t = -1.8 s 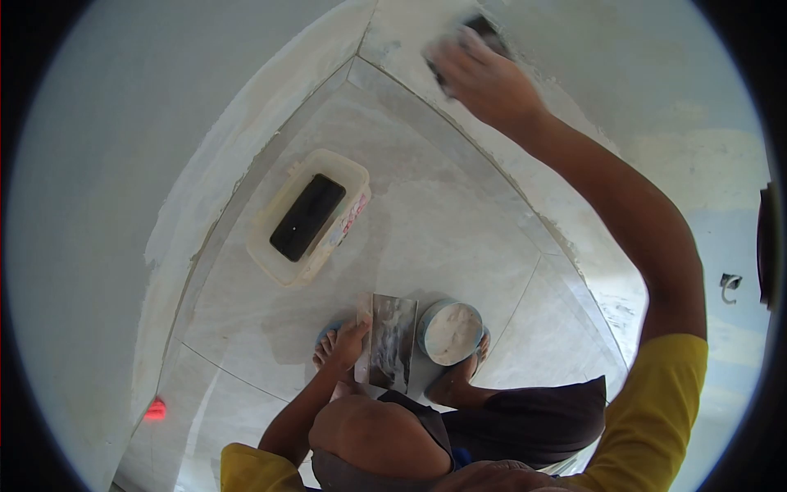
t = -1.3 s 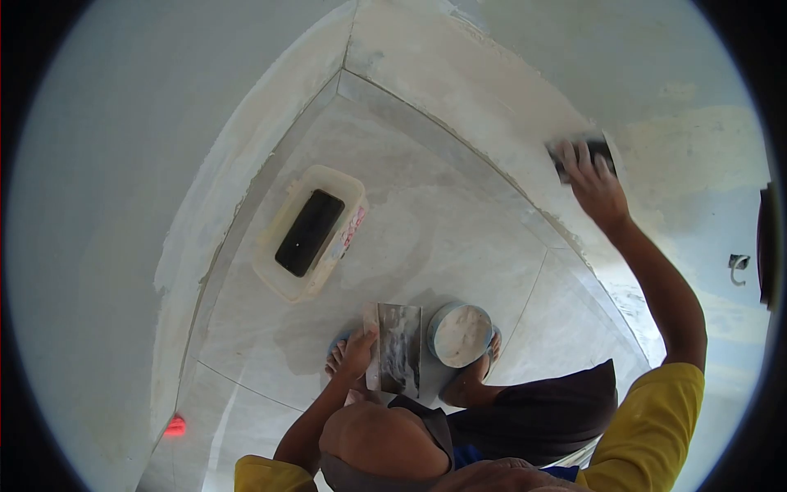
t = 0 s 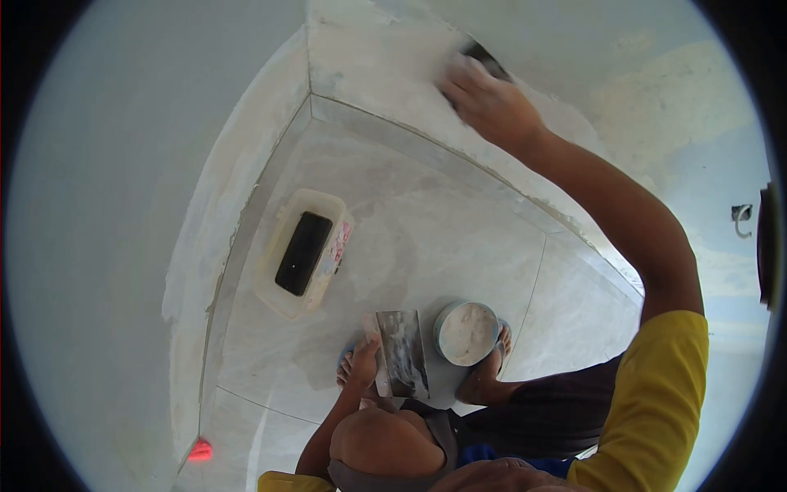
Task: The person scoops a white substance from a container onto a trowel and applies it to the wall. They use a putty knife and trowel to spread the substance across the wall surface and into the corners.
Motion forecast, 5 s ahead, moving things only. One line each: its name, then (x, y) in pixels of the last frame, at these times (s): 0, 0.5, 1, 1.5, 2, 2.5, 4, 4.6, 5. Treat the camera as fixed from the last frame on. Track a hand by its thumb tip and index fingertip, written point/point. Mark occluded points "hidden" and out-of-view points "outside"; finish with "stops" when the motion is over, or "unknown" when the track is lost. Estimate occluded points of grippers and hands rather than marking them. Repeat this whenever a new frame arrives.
small steel putty scraper: (473, 74) (583, 182) (556, 100) (448, 16) (565, 178) (462, 80) (607, 204) (589, 123) (556, 246)
wide steel trowel: (397, 353) (397, 353) (397, 354) (397, 354) (398, 353) (397, 353) (397, 351) (396, 352) (400, 336)
left hand: (374, 337)/(376, 338) (373, 336)/(378, 340) (373, 338)/(376, 340) (373, 337)/(375, 340) (374, 336)/(377, 336) (375, 337)/(375, 339) (375, 336)/(371, 340) (374, 336)/(365, 340) (378, 322)/(388, 319)
right hand: (473, 102)/(450, 81) (577, 194)/(565, 166) (546, 122)/(526, 92) (461, 39)/(422, 8) (556, 191)/(543, 162) (459, 115)/(438, 93) (601, 216)/(595, 189) (590, 147)/(576, 120) (564, 258)/(550, 233)

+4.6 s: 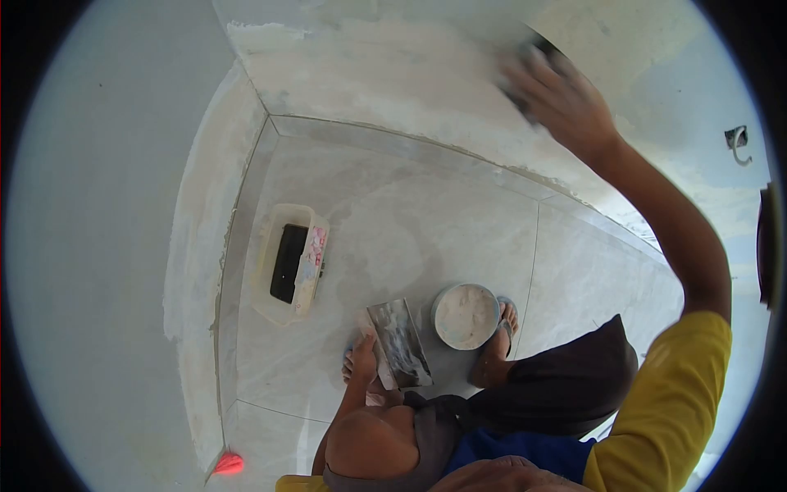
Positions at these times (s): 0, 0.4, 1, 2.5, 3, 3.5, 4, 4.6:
small steel putty scraper: (531, 74) (529, 212) (482, 213) (424, 237) (423, 207) (398, 220) (372, 228) (336, 214)
wide steel trowel: (396, 344) (395, 328) (380, 263) (387, 272) (292, 332) (330, 317) (408, 307) (381, 341)
plastic box with a black phone on top: (290, 263) (290, 263) (290, 263) (290, 263) (290, 263) (301, 244) (344, 226) (402, 203)
left hand: (370, 332)/(366, 337) (370, 318)/(382, 313) (362, 272)/(355, 256) (387, 298)/(377, 284) (256, 330)/(261, 319) (295, 302)/(301, 293) (378, 273)/(381, 268) (365, 334)/(341, 339)
right hand: (540, 99)/(515, 73) (543, 223)/(518, 199) (488, 232)/(474, 220) (432, 228)/(411, 230) (441, 201)/(412, 193) (415, 219)/(387, 211) (397, 230)/(368, 218) (347, 222)/(325, 216)

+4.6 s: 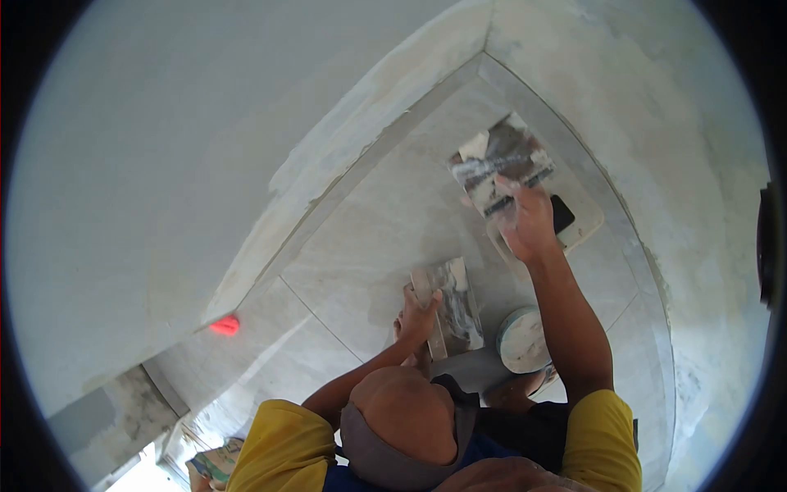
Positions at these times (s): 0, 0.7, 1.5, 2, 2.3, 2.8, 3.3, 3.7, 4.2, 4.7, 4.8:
small steel putty scraper: (502, 164) (363, 108) (477, 31) (392, 93) (465, 9) (469, 13) (434, 90) (438, 53) (474, 13) (429, 76) (474, 20)
wide steel trowel: (448, 307) (443, 333) (450, 309) (449, 329) (452, 309) stops
left hand: (440, 293)/(416, 283) (440, 318)/(420, 292) (445, 311)/(422, 286) stops
right hand: (507, 175)/(490, 160) (377, 126)/(389, 80) (473, 47)/(478, 31) (410, 101)/(414, 70) (448, 36)/(464, 15) (458, 39)/(464, 15) (419, 105)/(428, 68) (440, 66)/(447, 41) (467, 32)/(476, 12) (416, 86)/(427, 49) (461, 41)/(469, 24)

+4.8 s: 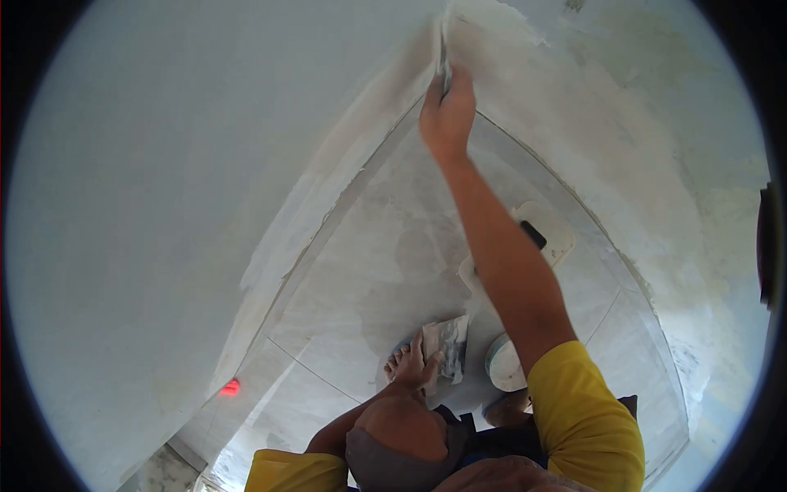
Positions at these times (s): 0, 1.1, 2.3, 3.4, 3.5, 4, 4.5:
small steel putty scraper: (444, 55) (333, 213) (334, 220) (396, 135) (399, 119) (363, 173) (397, 125)
wide steel trowel: (445, 352) (442, 372) (440, 377) (446, 350) (448, 350) (446, 365) (447, 351)
right hand: (429, 85)/(437, 61) (347, 208)/(345, 175) (356, 218)/(354, 178) (394, 125)/(386, 130) (400, 115)/(393, 122) (360, 179)/(361, 176) (392, 137)/(393, 122)

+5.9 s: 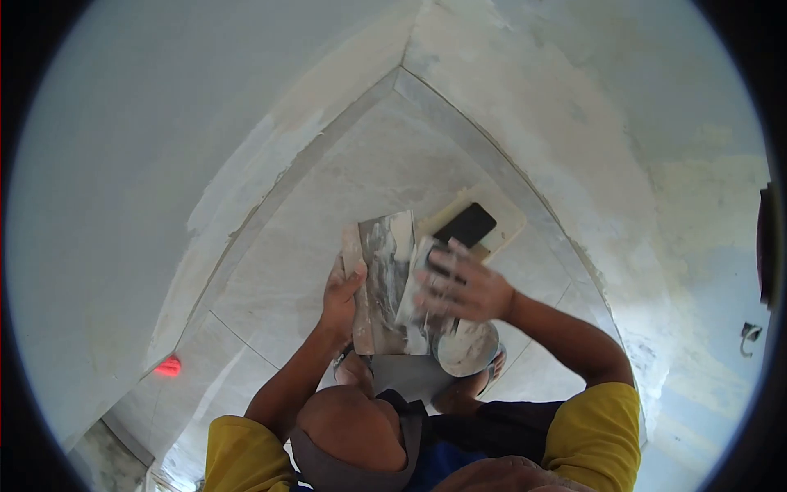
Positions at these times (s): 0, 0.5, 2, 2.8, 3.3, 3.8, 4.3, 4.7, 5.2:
small steel putty scraper: (430, 283) (425, 242) (486, 142) (485, 152) (494, 151) (532, 174) (553, 216) (568, 210) (595, 203)
wide steel trowel: (384, 283) (341, 280) (490, 270) (474, 218) (488, 222) (517, 232) (541, 257) (533, 258) (548, 262)
left hand: (363, 265)/(368, 245) (341, 289)/(328, 269) (598, 375)/(407, 283) (481, 296)/(467, 225) (558, 307)/(444, 205) (592, 320)/(506, 214) (612, 341)/(571, 261) (602, 346)/(522, 252) (614, 348)/(566, 256)
right hand: (445, 303)/(421, 290) (444, 232)/(429, 224) (483, 130)/(482, 126) (483, 146)/(482, 142) (488, 141)/(488, 139) (531, 169)/(532, 163) (553, 207)/(554, 204) (567, 201)/(564, 200) (594, 200)/(593, 200)

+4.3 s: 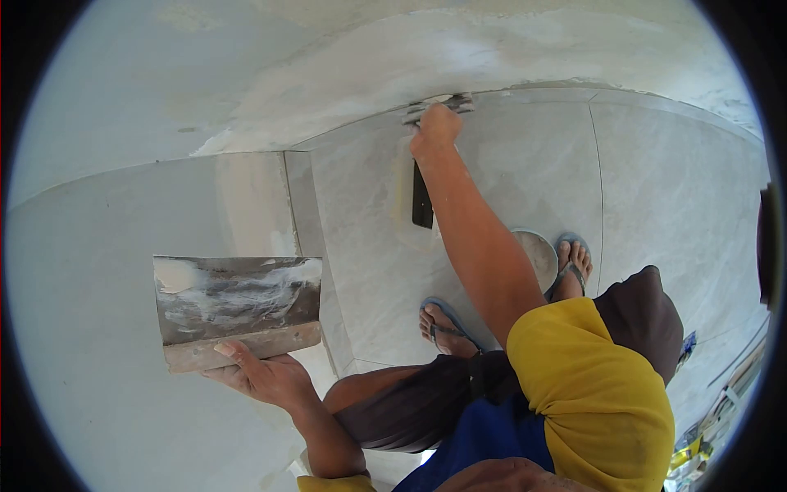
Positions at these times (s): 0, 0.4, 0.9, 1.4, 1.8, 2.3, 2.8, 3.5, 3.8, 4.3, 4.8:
small steel putty scraper: (439, 109) (402, 116) (376, 102) (407, 91) (476, 106) (438, 95) (501, 52) (413, 60) (497, 52) (574, 57) (423, 68)
wide steel trowel: (237, 311) (229, 320) (230, 318) (228, 319) (227, 317) (228, 319) (228, 317) (229, 316) (237, 309) (243, 300) (242, 293)
left hand: (217, 351)/(193, 346) (215, 354)/(194, 347) (215, 354)/(191, 347) (212, 353)/(192, 345) (210, 352)/(190, 344) (212, 353)/(195, 345) (211, 354)/(195, 343) (212, 351)/(200, 336) (239, 332)/(220, 322) (247, 322)/(234, 316) (229, 331)/(231, 310)
right hand: (426, 106)/(426, 101) (387, 117)/(385, 120) (371, 104)/(370, 106) (396, 97)/(396, 94) (467, 101)/(463, 99) (410, 102)/(436, 88) (500, 58)/(510, 27) (428, 93)/(439, 36) (482, 74)/(494, 30) (541, 67)/(569, 34) (426, 93)/(433, 39)

